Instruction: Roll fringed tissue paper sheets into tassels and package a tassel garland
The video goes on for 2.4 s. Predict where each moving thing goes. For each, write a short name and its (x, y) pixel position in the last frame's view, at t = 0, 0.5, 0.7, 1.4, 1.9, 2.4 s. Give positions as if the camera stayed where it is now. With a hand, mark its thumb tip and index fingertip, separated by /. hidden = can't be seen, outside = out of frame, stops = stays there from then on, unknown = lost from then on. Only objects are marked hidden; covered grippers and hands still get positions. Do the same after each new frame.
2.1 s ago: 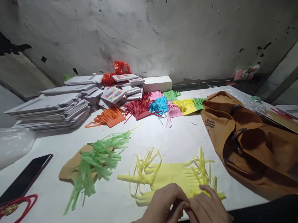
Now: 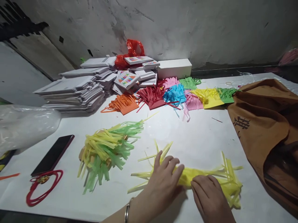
yellow fringed tissue sheet: (187, 177) (186, 182) (185, 181) (182, 187) (185, 185) (182, 187)
left hand: (181, 179)/(182, 170) (170, 181)/(173, 188) (170, 174)/(170, 182) (176, 185)/(178, 191) (172, 182)/(173, 188) (178, 185)/(175, 192)
right hand: (198, 189)/(189, 185) (201, 183)/(200, 189) (195, 174)/(200, 184) (189, 189)/(185, 192) (196, 179)/(197, 185) (190, 189)/(188, 195)

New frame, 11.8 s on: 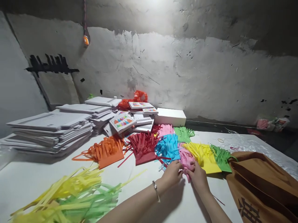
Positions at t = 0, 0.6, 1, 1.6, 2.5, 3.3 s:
pink fringed tissue sheet: (187, 164) (188, 167) (187, 167) (189, 172) (188, 172) (192, 169)
left hand: (183, 171)/(183, 171) (186, 171)/(184, 169) (187, 172)/(185, 170) (187, 171)/(185, 169) (187, 172)/(185, 170) (191, 176)/(189, 176)
right hand: (186, 166)/(188, 165) (189, 168)/(190, 168) (187, 170)/(189, 171) (188, 167)/(190, 170) (187, 167)/(189, 169) (194, 164)/(193, 167)

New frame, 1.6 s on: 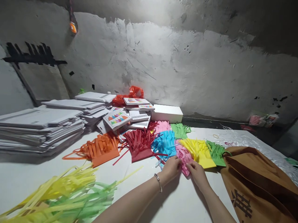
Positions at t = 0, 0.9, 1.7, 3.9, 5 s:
pink fringed tissue sheet: (185, 167) (184, 168) (188, 165) outside hidden
stack of pink fringed tissue: (183, 154) (183, 154) (183, 153) (189, 150) (189, 150)
left hand: (183, 166)/(182, 165) (183, 168)/(181, 166) (187, 172)/(185, 172) outside unknown
right hand: (185, 163)/(186, 165) (183, 163)/(185, 165) (190, 160)/(189, 162) outside unknown

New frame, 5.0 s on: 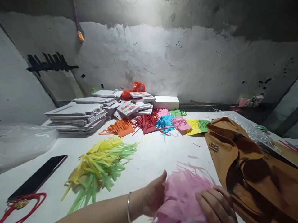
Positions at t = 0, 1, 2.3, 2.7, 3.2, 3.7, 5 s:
pink fringed tissue sheet: (184, 197) (165, 193) (167, 193) (166, 193) (160, 190) (164, 193) (164, 195)
left hand: (167, 173)/(179, 199) (150, 215)/(159, 200) (154, 206)/(159, 208) (155, 183)/(153, 194) (138, 182)/(144, 177) (160, 198)/(161, 200) (152, 197)/(154, 203)
right hand: (207, 207)/(195, 198) (179, 210)/(171, 205) (178, 199)/(175, 204) (175, 179)/(176, 186) (176, 197)/(167, 192) (173, 200)/(166, 196) (176, 191)/(175, 198)

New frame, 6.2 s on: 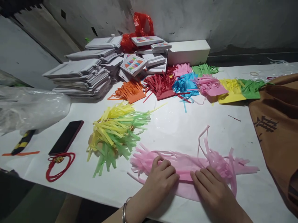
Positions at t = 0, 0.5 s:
left hand: (178, 176)/(179, 179) (172, 169)/(173, 172)
right hand: (202, 183)/(189, 175) (202, 171)/(201, 176)

